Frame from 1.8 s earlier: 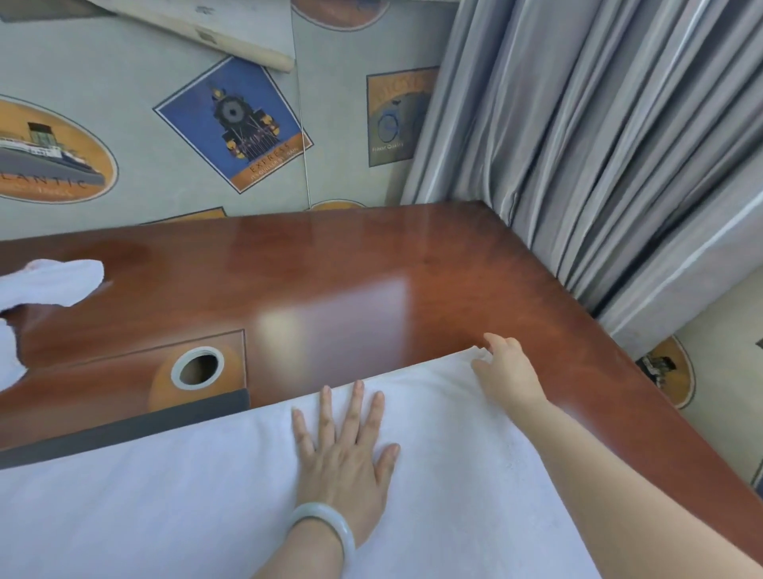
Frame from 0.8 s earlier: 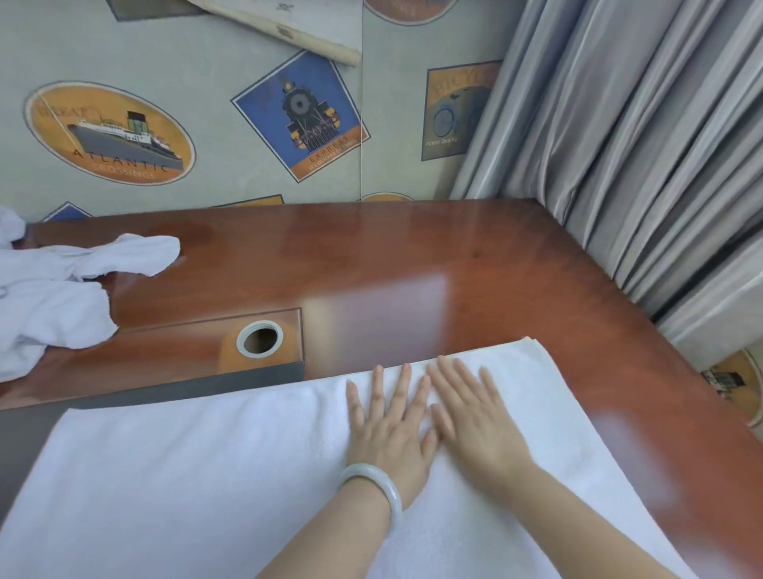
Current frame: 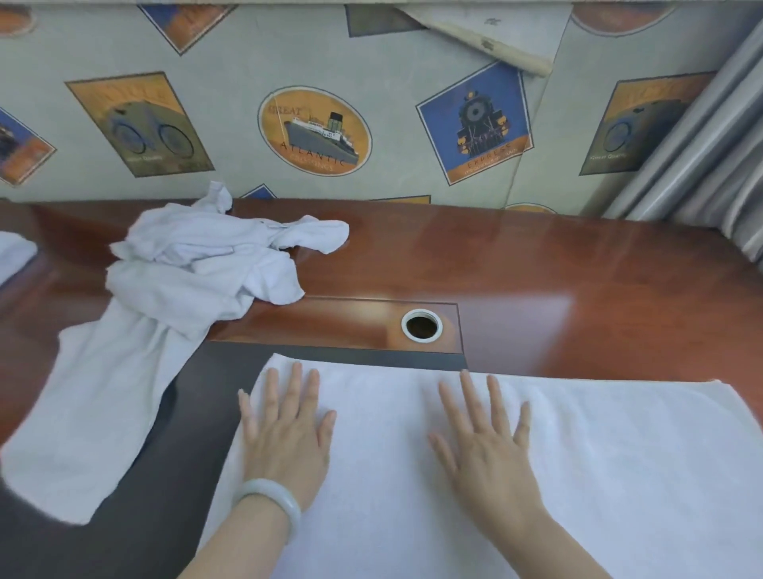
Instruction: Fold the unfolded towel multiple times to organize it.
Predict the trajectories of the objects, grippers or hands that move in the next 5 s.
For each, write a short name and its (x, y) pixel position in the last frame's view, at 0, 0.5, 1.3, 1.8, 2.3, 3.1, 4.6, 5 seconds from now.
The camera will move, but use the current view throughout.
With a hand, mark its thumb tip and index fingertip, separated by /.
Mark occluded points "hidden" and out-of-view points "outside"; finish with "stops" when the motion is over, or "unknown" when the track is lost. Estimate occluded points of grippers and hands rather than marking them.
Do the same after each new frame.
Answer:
white towel: (507, 501) (507, 501) (507, 501) (507, 501) (507, 501) (582, 539) (445, 531) (438, 544)
left hand: (326, 407)/(311, 385) (269, 397)/(261, 361) outside/(294, 528) outside/(389, 524) (601, 559)/(572, 494) outside/(732, 433) (500, 428)/(476, 397) (463, 411)/(460, 403)
right hand: (439, 424)/(450, 396) (368, 427)/(381, 393) outside/(374, 530) outside/(587, 573) outside outside outside outside

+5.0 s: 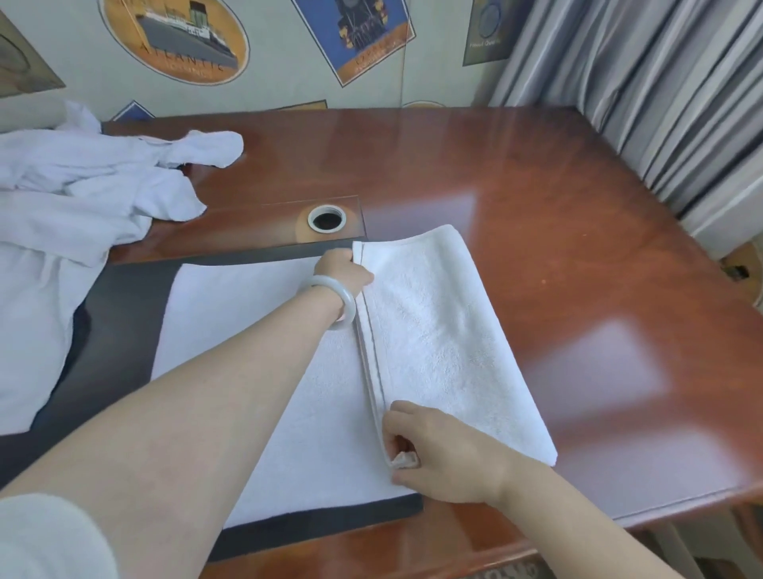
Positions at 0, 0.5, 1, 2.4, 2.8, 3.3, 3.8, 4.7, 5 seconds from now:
white towel: (358, 376) (353, 376) (353, 375) (338, 376) (335, 377) (331, 374) (335, 378) stops
left hand: (367, 277)/(364, 273) (359, 268)/(348, 269) (359, 260)/(360, 262) (409, 329)/(388, 303) (409, 322)/(378, 284) (404, 323)/(369, 294) (386, 291)/(344, 267) (366, 338)/(356, 352) (377, 352)/(358, 358)
right hand: (401, 459)/(398, 456) (388, 488)/(378, 461) (368, 411)/(372, 363) (430, 299)/(433, 278) (444, 232)/(445, 243) (429, 226)/(445, 241) (441, 264)/(445, 231) (430, 311)/(444, 274) (453, 343)/(470, 304)

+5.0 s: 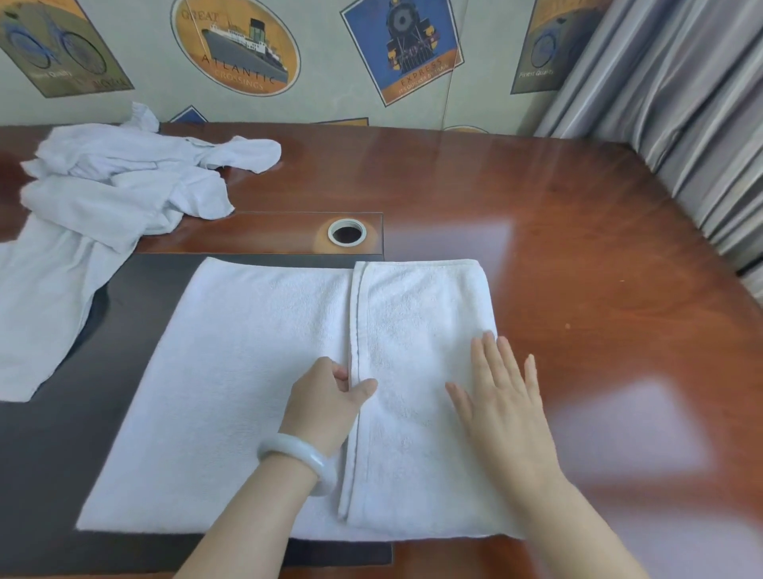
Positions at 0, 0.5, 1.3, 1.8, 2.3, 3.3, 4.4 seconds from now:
white towel: (322, 400) (325, 394) (320, 399) (321, 402) (321, 402) (320, 392) (402, 379)
left hand: (370, 377)/(350, 380) (371, 454)/(365, 460) (370, 485)/(350, 452) (405, 396)/(393, 351) (403, 404)/(394, 361) (168, 387)/(158, 396) (422, 368)/(409, 317)
right hand: (453, 381)/(480, 340) (527, 578)/(493, 456) (499, 429)/(494, 368) (424, 414)/(440, 373) (413, 307)/(422, 281) (348, 355)/(369, 320) (451, 308)/(438, 299)

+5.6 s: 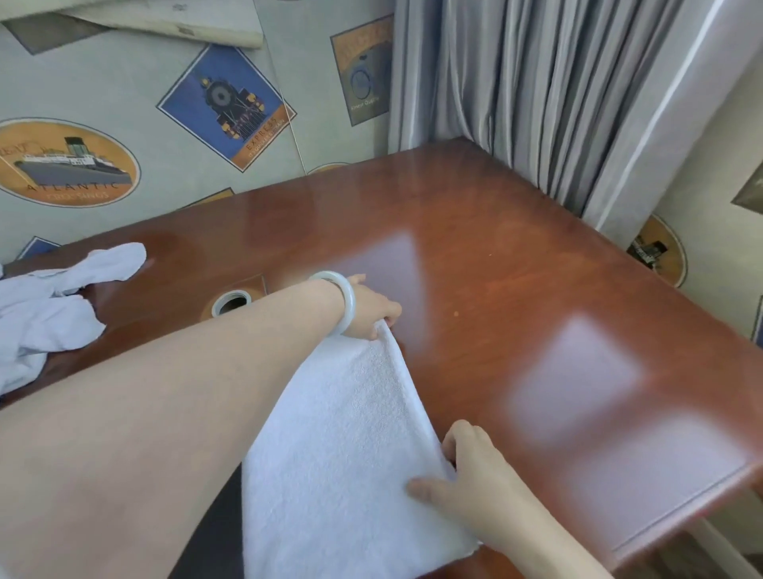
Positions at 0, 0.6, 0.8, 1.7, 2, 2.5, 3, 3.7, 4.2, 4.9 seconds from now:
white towel: (346, 460) (248, 508) (234, 508) (235, 505) (235, 505) (235, 505) (235, 505) (235, 505) (227, 504) (227, 504)
left hand: (366, 326)/(374, 329) (128, 466)/(95, 485) (108, 470)/(94, 478) (103, 452)/(99, 462) (96, 442)/(96, 466) (221, 445)/(225, 411) (252, 442)/(258, 391) (365, 453)/(376, 402) (343, 443)/(356, 392) outside/(82, 578)
right hand: (406, 477)/(443, 459) (344, 386)/(344, 364) (338, 372)/(352, 376) (345, 353)/(355, 358) (301, 385)/(320, 355) (281, 416)/(294, 378) (362, 393)/(353, 367) (393, 505)/(396, 508) (379, 443)/(378, 400) (58, 525)/(84, 466)

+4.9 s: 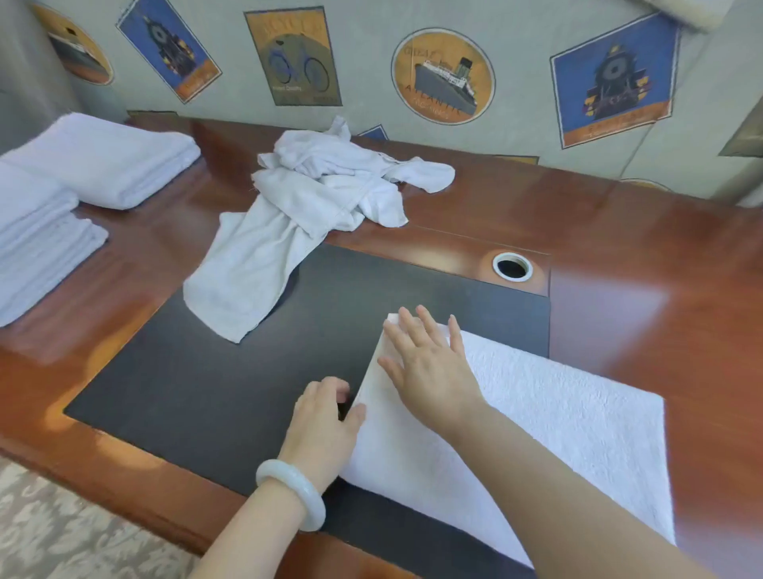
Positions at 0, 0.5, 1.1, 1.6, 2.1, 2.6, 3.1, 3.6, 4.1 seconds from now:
white towel: (507, 436) (494, 435) (490, 429) (489, 434) (495, 446) (495, 446) (495, 446) (497, 443) (504, 444)
left hand: (358, 405)/(355, 394) (352, 434)/(352, 431) (363, 439)/(348, 443) (342, 430)/(321, 447) (445, 424)/(443, 382) (451, 366)/(440, 317) (425, 346)/(425, 307) (404, 330)/(383, 328) (407, 401)/(376, 391)
right hand: (389, 355)/(390, 321) (389, 361)/(392, 329) (388, 359)/(391, 326) (390, 362)/(388, 330) (510, 447)/(522, 404) (567, 404)/(581, 384) (648, 417)/(640, 392) (644, 401)/(652, 411) (642, 461)/(630, 475)

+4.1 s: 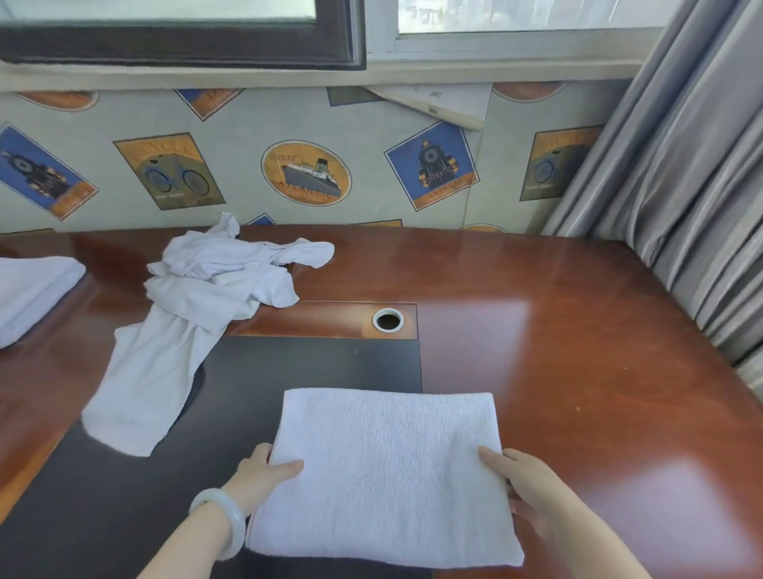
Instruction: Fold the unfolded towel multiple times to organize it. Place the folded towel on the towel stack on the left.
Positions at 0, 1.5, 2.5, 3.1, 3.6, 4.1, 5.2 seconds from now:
white towel: (387, 475) outside outside outside outside stops
left hand: (306, 464)/(284, 462) outside outside outside outside outside outside
right hand: (480, 456)/(479, 468) outside outside outside outside outside outside

